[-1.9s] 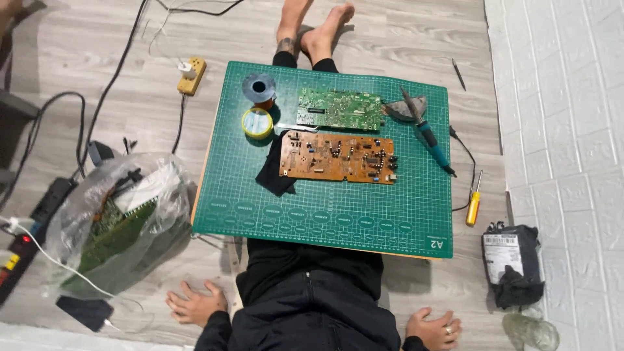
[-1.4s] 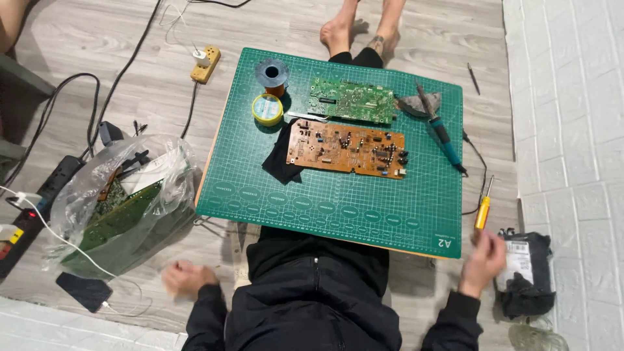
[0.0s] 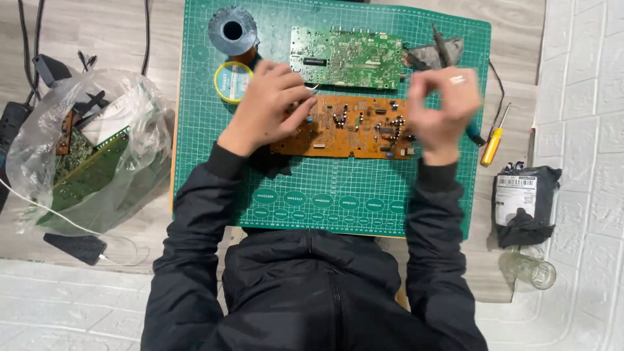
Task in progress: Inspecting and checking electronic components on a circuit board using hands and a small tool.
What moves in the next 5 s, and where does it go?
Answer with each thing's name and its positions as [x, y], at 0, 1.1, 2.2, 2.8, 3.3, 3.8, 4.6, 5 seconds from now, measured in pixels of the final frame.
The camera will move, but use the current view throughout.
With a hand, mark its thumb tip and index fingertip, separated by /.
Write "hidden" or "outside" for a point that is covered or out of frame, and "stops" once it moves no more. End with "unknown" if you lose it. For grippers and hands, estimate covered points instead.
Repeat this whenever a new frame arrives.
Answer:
left hand: [313, 98]/[305, 101] [318, 117]/[316, 115] [317, 119]/[314, 119] [317, 121]/[315, 120] [312, 122]/[313, 120] stops
right hand: [419, 77]/[416, 85] [361, 113]/[360, 109] [359, 116]/[356, 110] [358, 119]/[358, 119] [364, 116]/[357, 111] [361, 116]/[356, 115] stops

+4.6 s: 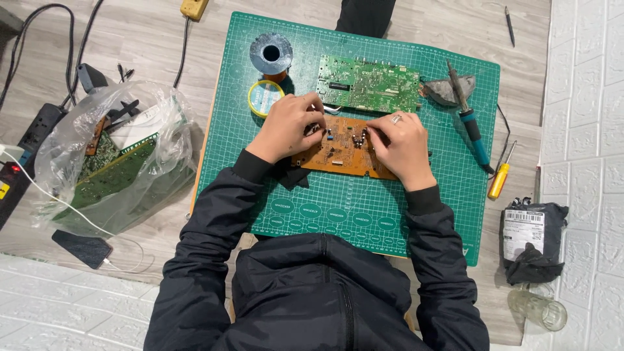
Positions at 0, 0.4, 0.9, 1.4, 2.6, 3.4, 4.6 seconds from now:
right hand: [372, 128]/[368, 126] [371, 129]/[368, 127] [370, 129]/[367, 126] [372, 128]/[368, 125] [337, 144]/[333, 142] [333, 143]/[335, 143] [336, 146]/[339, 145]

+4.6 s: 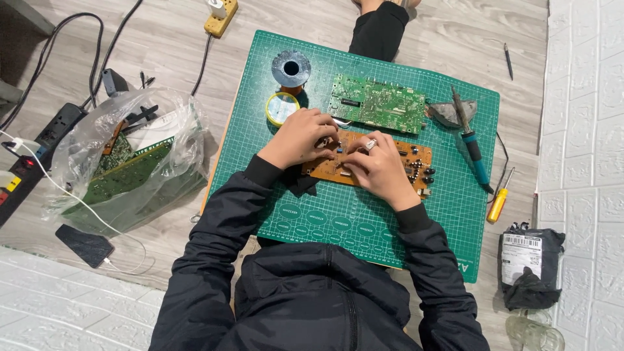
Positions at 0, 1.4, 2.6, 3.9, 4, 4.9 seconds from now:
right hand: [344, 162]/[347, 161] [341, 161]/[344, 160] [345, 158]/[345, 157] [368, 137]/[371, 138] [370, 136]/[378, 141] [353, 147]/[354, 150]

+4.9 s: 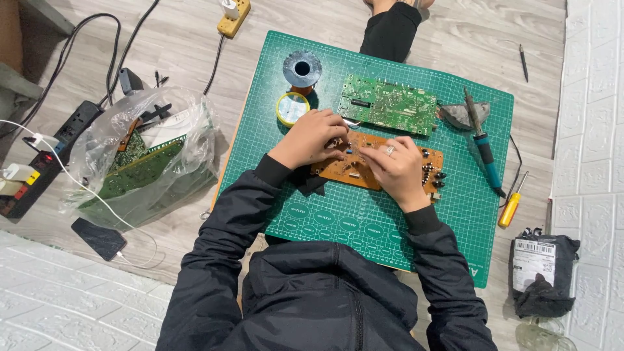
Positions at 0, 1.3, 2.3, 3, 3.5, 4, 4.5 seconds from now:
right hand: [363, 149]/[364, 152] [363, 148]/[363, 147] [354, 160]/[351, 161] [352, 158]/[345, 160] [350, 162]/[345, 162] stops

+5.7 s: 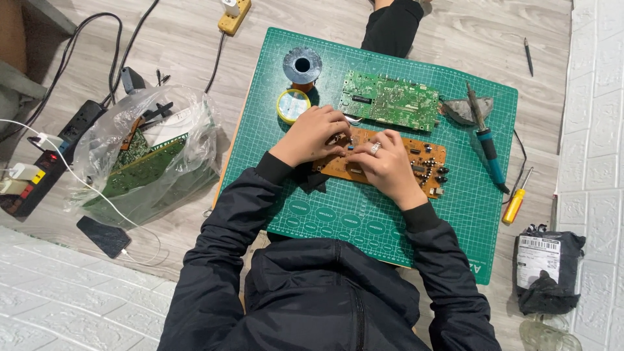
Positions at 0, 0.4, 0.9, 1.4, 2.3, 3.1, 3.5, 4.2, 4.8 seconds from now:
left hand: [345, 155]/[343, 136] [346, 155]/[344, 137] [349, 155]/[346, 140] [360, 150]/[357, 138] [369, 156]/[362, 160] [372, 148]/[361, 151] [372, 149]/[361, 151] [374, 151]/[372, 153] [371, 148]/[364, 151]
right hand: [356, 152]/[351, 159] [357, 157]/[351, 161] [392, 148]/[366, 139] [420, 137]/[406, 125] [409, 144]/[388, 145] [398, 150]/[390, 150] stops

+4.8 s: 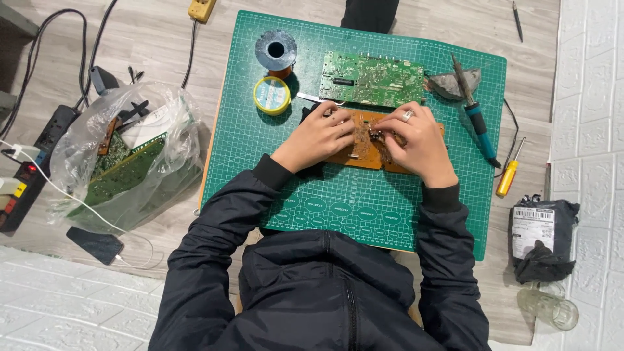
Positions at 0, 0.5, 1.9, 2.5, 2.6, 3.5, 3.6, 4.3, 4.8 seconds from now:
left hand: [357, 132]/[350, 135] [357, 131]/[350, 131] [354, 128]/[353, 131] [353, 133]/[345, 132] [353, 135]/[342, 128] [340, 170]/[348, 114] [338, 170]/[348, 114] [339, 172]/[342, 119] [341, 172]/[339, 122]
right hand: [384, 129]/[378, 130] [382, 129]/[376, 130] [379, 134]/[375, 133] [361, 141]/[359, 142] [355, 146]/[355, 146] [344, 142]/[351, 142] [345, 141]/[353, 143] [345, 142]/[354, 145] [344, 142]/[355, 149]

